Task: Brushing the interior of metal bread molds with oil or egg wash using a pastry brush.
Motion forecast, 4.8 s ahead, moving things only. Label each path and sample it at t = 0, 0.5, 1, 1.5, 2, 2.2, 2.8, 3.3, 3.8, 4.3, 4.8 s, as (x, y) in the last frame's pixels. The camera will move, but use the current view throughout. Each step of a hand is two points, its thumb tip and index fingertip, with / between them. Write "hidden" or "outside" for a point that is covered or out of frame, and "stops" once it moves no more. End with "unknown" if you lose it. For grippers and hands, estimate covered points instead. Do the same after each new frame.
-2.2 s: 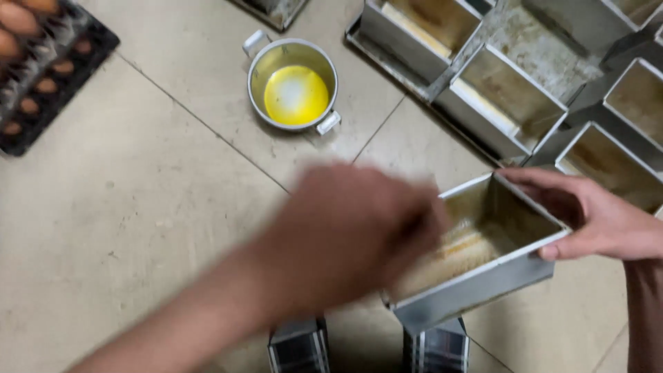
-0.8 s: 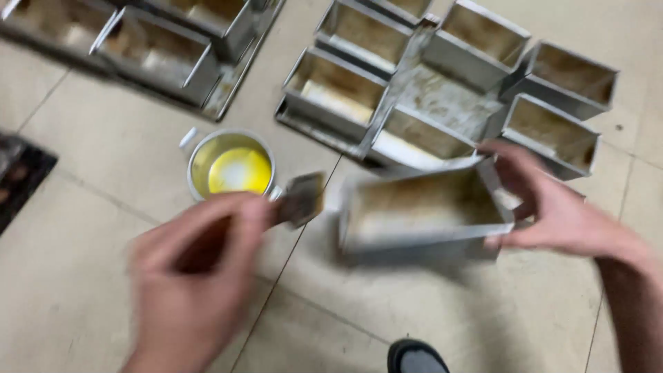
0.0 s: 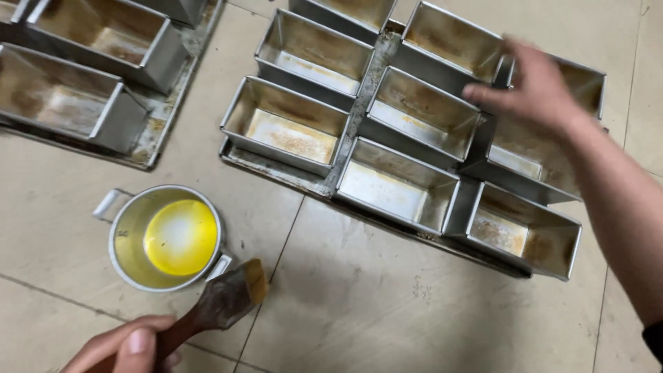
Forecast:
pastry brush with wooden handle: (197, 316) (192, 322) (147, 289) outside outside outside outside outside outside outside outside
rectangular metal bread mold: (453, 49) (451, 59) (454, 186) outside (331, 351) outside outside (307, 370) outside outside outside
left hand: (142, 336)/(163, 332) (129, 348)/(151, 347) (147, 287)/(154, 274) outside outside outside outside outside outside outside outside
right hand: (470, 97)/(502, 38) (473, 98)/(507, 35) (482, 263)/(494, 163) outside/(394, 320) outside/(404, 320) outside/(374, 359) outside/(383, 361) outside/(391, 357) outside outside outside/(383, 372)

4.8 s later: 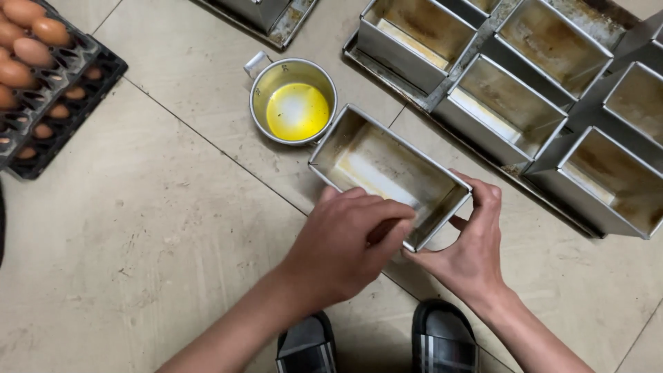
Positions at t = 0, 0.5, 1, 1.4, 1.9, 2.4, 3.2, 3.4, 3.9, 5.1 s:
pastry brush with wooden handle: (388, 228) (367, 171) (360, 161) (395, 228) (382, 211) (343, 187) (355, 177) (370, 187) (381, 202) (342, 168)
rectangular metal bread mold: (391, 178) (385, 179) (390, 177) (390, 177) (389, 178) (399, 201) (404, 200) (401, 210) (395, 202) (424, 176)
left hand: (405, 229)/(409, 225) (368, 191)/(376, 196) (370, 163)/(370, 151) (411, 229)/(416, 227) (396, 210)/(402, 209) (353, 167)/(357, 164) (363, 167)/(359, 179) (378, 188)/(369, 204) (391, 210)/(386, 207) (353, 145)/(368, 138)
right hand: (404, 238)/(462, 172) (397, 244)/(467, 181) (397, 243)/(467, 178) (407, 244)/(468, 174) (404, 249)/(474, 171) (427, 262)/(468, 160) (437, 260)/(469, 158) (430, 273)/(453, 164) (430, 267)/(450, 151) (440, 246)/(509, 147)

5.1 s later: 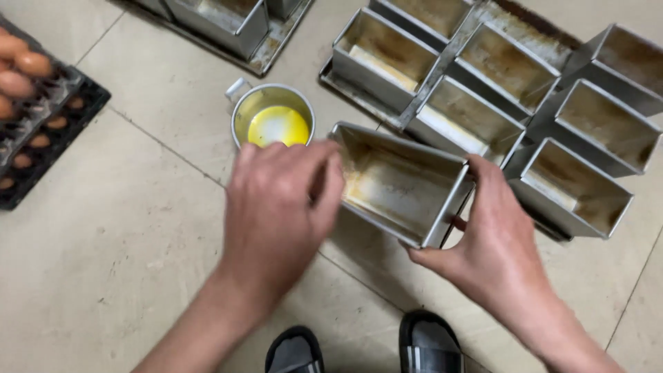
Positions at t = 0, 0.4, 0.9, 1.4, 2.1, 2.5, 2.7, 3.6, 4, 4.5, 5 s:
pastry brush with wooden handle: (321, 178) (461, 216) (494, 247) (454, 226) (439, 180) (272, 127) (284, 129) (310, 149) (402, 231) (401, 236) (383, 228)
rectangular metal bread mold: (399, 186) (432, 112) (438, 128) (422, 135) (423, 120) (438, 127) (408, 149) (404, 160) (377, 173) (375, 167) (372, 173)
left hand: (330, 157)/(344, 150) (458, 260)/(478, 228) (502, 314)/(526, 275) (454, 271)/(459, 256) (431, 209)/(436, 204) (285, 132)/(292, 126) (288, 123)/(290, 122) (314, 154)/(327, 140) (395, 258)/(395, 257) (396, 284)/(397, 273) (379, 268)/(381, 264)
right hand: (417, 250)/(470, 157) (431, 188)/(509, 172) (458, 203)/(531, 185) (440, 179)/(511, 192) (457, 193)/(513, 173) (426, 193)/(507, 151) (410, 210)/(473, 166) (420, 215)/(469, 148) (408, 223)/(440, 168) (410, 215)/(442, 163) (411, 217)/(441, 168)

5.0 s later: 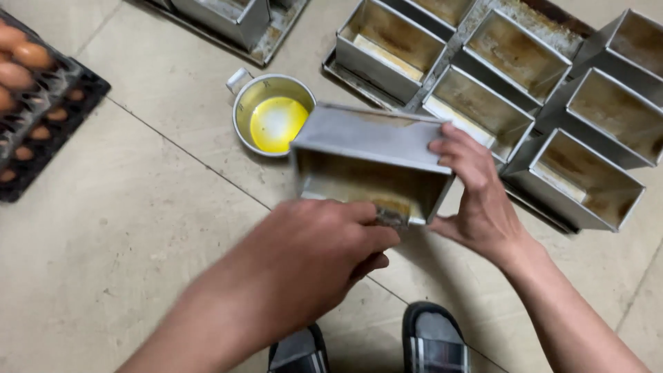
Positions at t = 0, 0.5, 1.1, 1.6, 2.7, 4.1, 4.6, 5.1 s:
pastry brush with wooden handle: (381, 220) (354, 213) (343, 172) (341, 195) (364, 231) (368, 221) (380, 244) (386, 265)
rectangular metal bread mold: (371, 164) (377, 158) (380, 154) (379, 148) (359, 269) (388, 271) (409, 271) (428, 264)
left hand: (377, 260)/(379, 256) (345, 243)/(364, 239) (342, 193)/(341, 197) (341, 228)/(336, 228) (373, 245)/(359, 258) (382, 220)/(376, 247) (391, 245)/(386, 252) (393, 263)/(379, 274)
right hand: (411, 209)/(441, 159) (415, 205)/(446, 154) (411, 202)/(451, 151) (411, 193)/(447, 145) (420, 268)/(382, 203) (453, 277)/(409, 203) (472, 271)/(424, 199) (493, 262)/(445, 191)

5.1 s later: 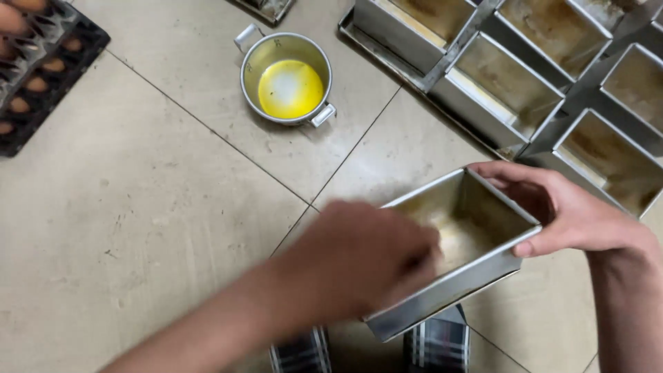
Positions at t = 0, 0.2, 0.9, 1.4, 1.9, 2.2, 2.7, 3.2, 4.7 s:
pastry brush with wooden handle: (416, 259) (410, 260) (371, 201) (398, 240) (416, 256) (434, 246) (341, 116) (338, 145) (278, 41)
rectangular metal bread mold: (448, 252) (455, 246) (459, 243) (464, 257) (436, 264) (426, 265) (485, 174) outside outside
rectangular metal bread mold: (603, 164) (603, 164) (603, 164) (603, 164) (603, 164) (603, 164) (603, 164) (603, 164) (658, 170)
left hand: (427, 258)/(407, 267) (419, 268)/(409, 269) (387, 200)/(365, 229) (406, 244)/(372, 259) (428, 262)/(419, 272) (450, 247)/(429, 255) (339, 118)/(350, 106) (312, 140)/(318, 147) (271, 29)/(274, 35)
right hand: (522, 256)/(472, 175) (528, 248)/(480, 172) (535, 245)/(489, 170) (542, 257)/(485, 173) (512, 249)/(451, 181) (501, 251)/(439, 189) (567, 202)/(563, 118) outside (624, 208)/outside

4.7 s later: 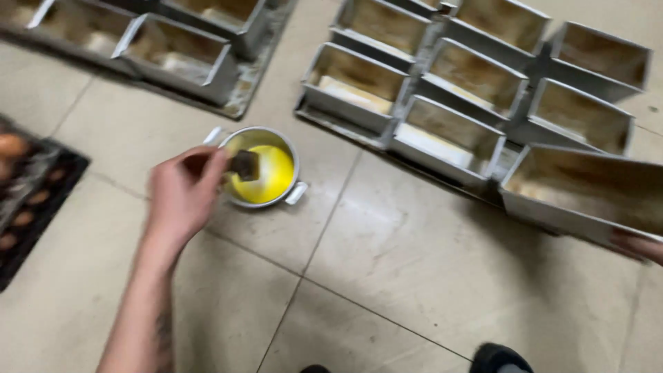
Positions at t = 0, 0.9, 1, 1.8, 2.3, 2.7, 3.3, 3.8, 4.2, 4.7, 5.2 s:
pastry brush with wooden handle: (228, 165) (231, 151) (224, 141) (389, 246) (397, 240) (395, 228) (404, 256) (373, 222) (415, 268) (429, 257) (368, 199)
rectangular metal bread mold: (590, 197) (386, 226) (388, 223) (376, 224) (376, 221) (382, 221) (381, 226) (385, 219) (385, 215) (387, 209) (387, 208)
left hand: (219, 159)/(224, 160) (221, 152)/(228, 139) (219, 152)/(223, 140) (397, 232)/(393, 237) (397, 227)/(395, 239) (407, 227)/(401, 233) (419, 252)/(413, 263) (379, 241)/(381, 243) (423, 270)/(428, 263) (440, 254)/(435, 259) (383, 212)/(384, 207)
right hand: (576, 236)/(627, 160) (410, 272)/(449, 207) (412, 270)/(455, 206) (399, 285)/(443, 221) (396, 284)/(443, 221) (402, 283)/(449, 219) (403, 282)/(451, 218) (411, 277)/(461, 217) (411, 275)/(464, 215) (406, 275)/(461, 213) (405, 274)/(468, 210)

